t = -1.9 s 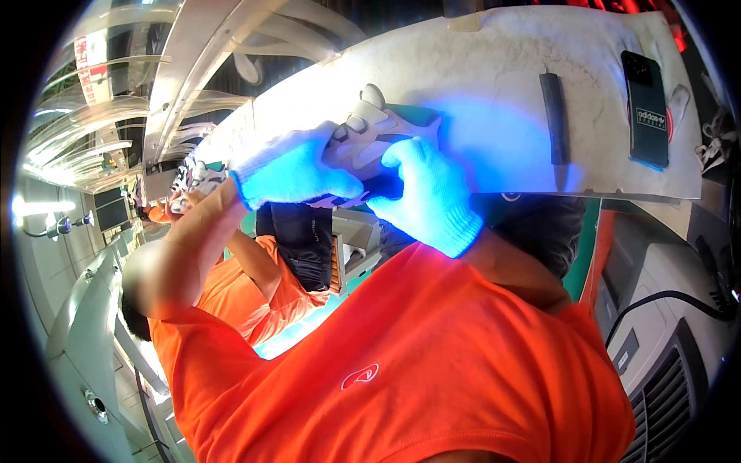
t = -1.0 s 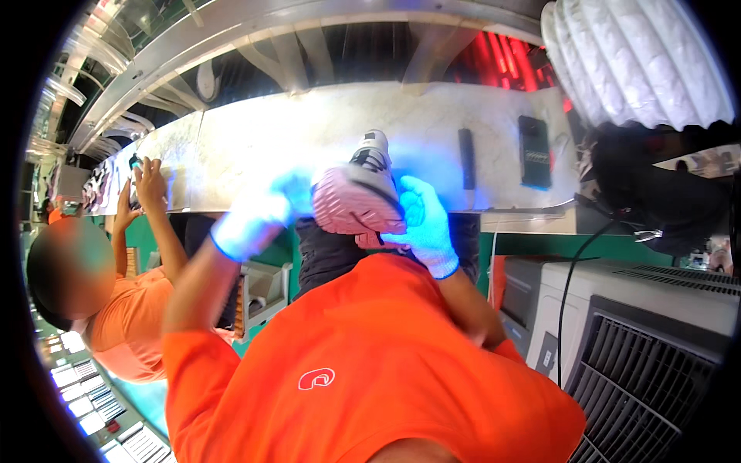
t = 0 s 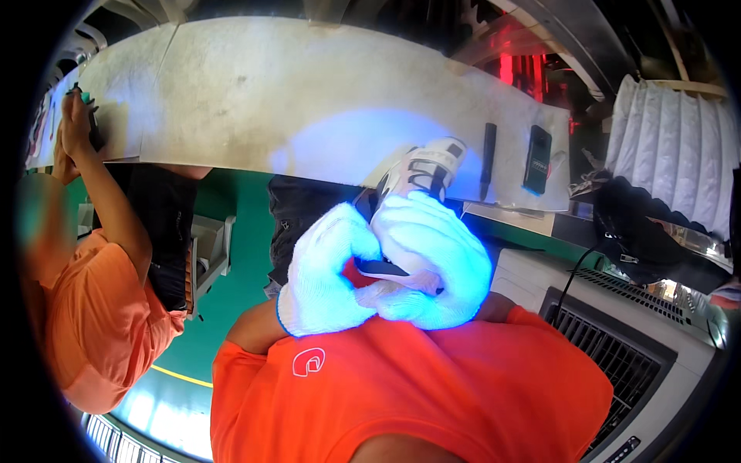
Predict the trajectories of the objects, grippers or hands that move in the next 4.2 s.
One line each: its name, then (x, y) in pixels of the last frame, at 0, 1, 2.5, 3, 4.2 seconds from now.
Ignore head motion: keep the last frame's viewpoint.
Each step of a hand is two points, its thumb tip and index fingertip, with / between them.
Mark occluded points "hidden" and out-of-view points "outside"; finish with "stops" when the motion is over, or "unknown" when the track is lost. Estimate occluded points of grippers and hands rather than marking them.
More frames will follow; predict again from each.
white and black sneaker on a green last: (411, 203) (459, 197) (456, 172) (431, 168) (437, 154)
left hand: (407, 281)/(369, 259) (469, 271)/(469, 237) (480, 228)/(491, 193) (420, 208)/(431, 176) (431, 208)/(449, 175)
right hand: (371, 311)/(392, 226) (451, 285)/(472, 243) (487, 239)/(493, 215) (448, 216)/(461, 177) (447, 178)/(452, 159)

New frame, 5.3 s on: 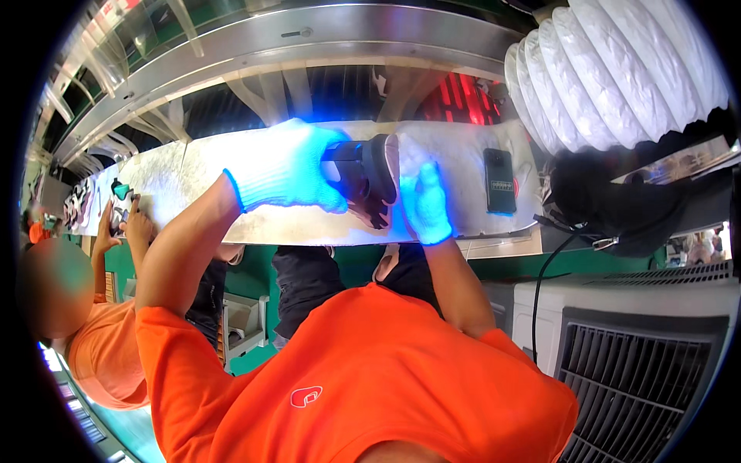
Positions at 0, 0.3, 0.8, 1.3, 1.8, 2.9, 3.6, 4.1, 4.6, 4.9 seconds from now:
white and black sneaker on a green last: (361, 176) (380, 167) (386, 191) (374, 215) (387, 219) (400, 232) (303, 219) (303, 210) (303, 213) (293, 219)
black-handled scraper knife: (439, 185) (439, 185) (439, 185) (439, 185) (439, 185) (439, 185) (420, 184) (339, 187) (338, 185) (323, 193)
left hand: (336, 207)/(344, 155) (351, 202)/(348, 154) (357, 222)/(361, 155) (342, 238)/(366, 168) (348, 242)/(385, 168) (374, 226)/(398, 206) (290, 271)/(266, 187) (291, 259)/(278, 173) (302, 260)/(289, 169) (299, 253)/(280, 167)
right hand: (422, 161)/(402, 137) (390, 208)/(402, 125) (405, 256)/(415, 147) (377, 226)/(377, 160) (393, 207)/(376, 166) (410, 237)/(421, 186) (405, 182)/(420, 168) (366, 119)/(347, 150) (377, 108)/(342, 144) (372, 122)/(338, 155)

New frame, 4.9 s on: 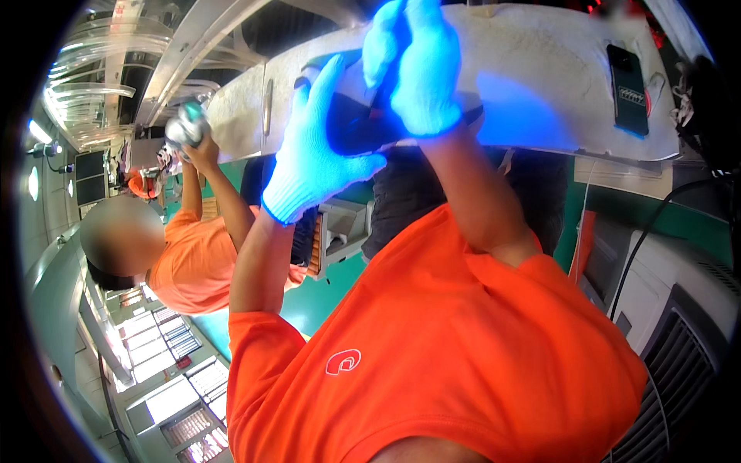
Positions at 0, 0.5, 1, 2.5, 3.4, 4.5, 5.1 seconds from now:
white and black sneaker on a green last: (365, 116) (370, 119) (373, 123) (393, 74) (419, 101) (415, 121) (424, 120)
black-handled scraper knife: (388, 79) (385, 83) (386, 92) (495, 79) (481, 57) (444, 87) (491, 102)
left hand: (375, 155)/(340, 59) (393, 157)/(360, 70) (390, 164)/(354, 84) (400, 116)/(387, 46) (421, 136)/(421, 48) (420, 156)/(429, 81) (423, 155)/(425, 107)
right hand: outside/(401, 31) outside/(395, 18) outside/(391, 24) (470, 47)/(473, 61) outside/(477, 21) (498, 27)/(455, 52) (543, 48)/(504, 72)

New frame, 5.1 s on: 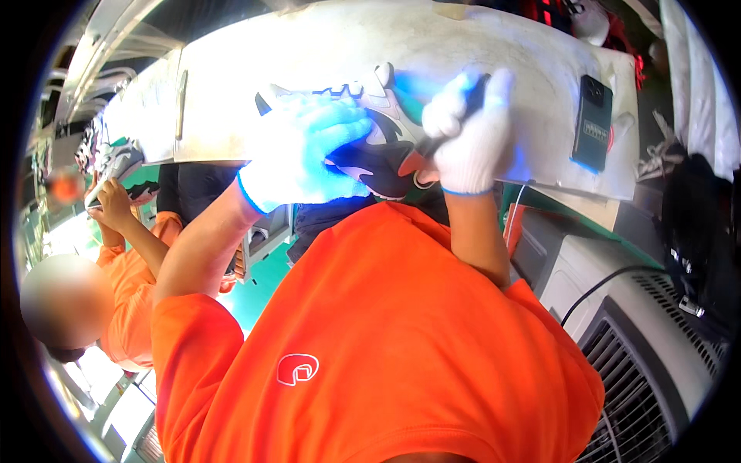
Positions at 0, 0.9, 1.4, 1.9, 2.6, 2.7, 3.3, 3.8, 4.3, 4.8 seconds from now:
white and black sneaker on a green last: (361, 139) (361, 134) (363, 128) (367, 122) (373, 121) (373, 121) (357, 129) (341, 128) (361, 112) (369, 113)
black-handled scraper knife: (446, 130) (441, 127) (457, 125) (526, 133) (427, 97) (413, 93) hidden hidden hidden (461, 128)
left hand: (357, 178)/(363, 124) (372, 192)/(369, 131) (367, 182)/(368, 123) (387, 182)/(380, 128) (379, 171)/(385, 96) (378, 171)/(385, 77) (396, 172)/(362, 106) (314, 188)/(262, 116) (384, 154)/(336, 78) (380, 152)/(330, 81)
right hand: (519, 71)/(467, 94) (492, 66)/(454, 84) (510, 68)/(469, 88) (615, 90)/(582, 88) (419, 33)/(417, 58) (393, 24)/(399, 51) (400, 163)/(432, 48) (396, 144)/(421, 39) (395, 140)/(420, 43) (504, 69)/(467, 64)

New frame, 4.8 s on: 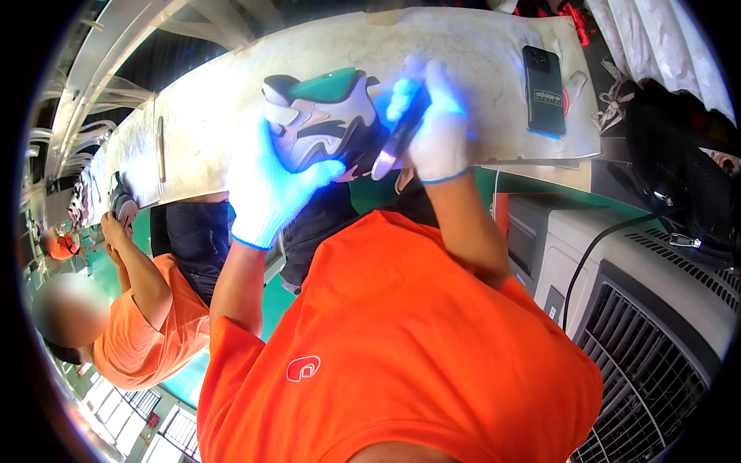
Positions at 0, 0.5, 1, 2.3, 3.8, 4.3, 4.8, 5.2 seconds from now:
white and black sneaker on a green last: (322, 130) (322, 145) (324, 131) (322, 127) stops
black-handled scraper knife: (406, 125) (388, 142) (446, 85) (439, 91) stops
smartphone in a dark case: (544, 91) (544, 91) (544, 91) (546, 44) (539, 71) (539, 78) (538, 83) (556, 58)
left hand: (337, 163)/(283, 108) (344, 183)/(293, 126) (339, 165)/(281, 112) (338, 162)/(284, 117) (339, 160)/(282, 104) (339, 162)/(285, 110) (340, 162)/(284, 113) (336, 159)/(280, 104)
right hand: (440, 62)/(406, 66) (416, 83)/(404, 106) (426, 41)/(440, 43) (576, 74)/(550, 37) (572, 92)/(527, 58) (574, 98)/(531, 65) (572, 98)/(533, 73) (551, 76)/(570, 60)

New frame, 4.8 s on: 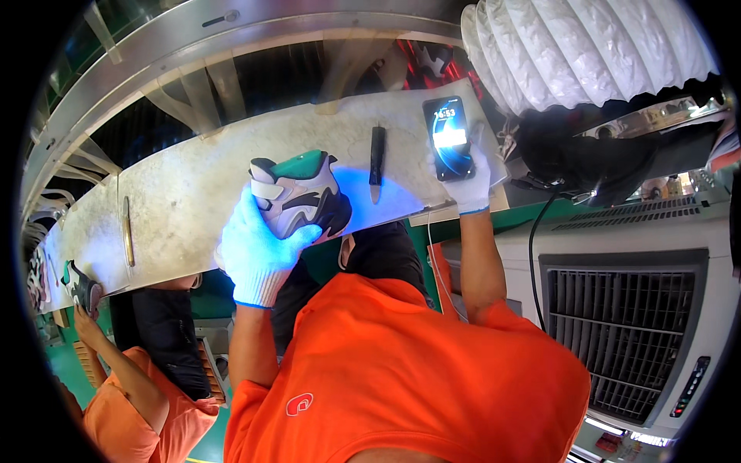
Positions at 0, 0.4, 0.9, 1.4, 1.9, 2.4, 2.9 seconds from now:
white and black sneaker on a green last: (296, 200) (296, 199) (297, 200) (292, 206) (272, 214) (288, 206) (297, 221)
smartphone in a dark case: (449, 139) (459, 115) (452, 139) stops
left hand: (312, 229)/(259, 191) (308, 227)/(256, 183) (309, 228)/(256, 185) (313, 231)/(264, 189) (214, 225)/(200, 200) (297, 250)/(255, 203) (314, 251)/(268, 185)
right hand: (477, 142)/(444, 132) (458, 130)/(470, 113) (437, 151)/(458, 129) (323, 241)/(319, 177) (310, 210)/(318, 163) (313, 215)/(322, 165) (345, 242)/(327, 210)

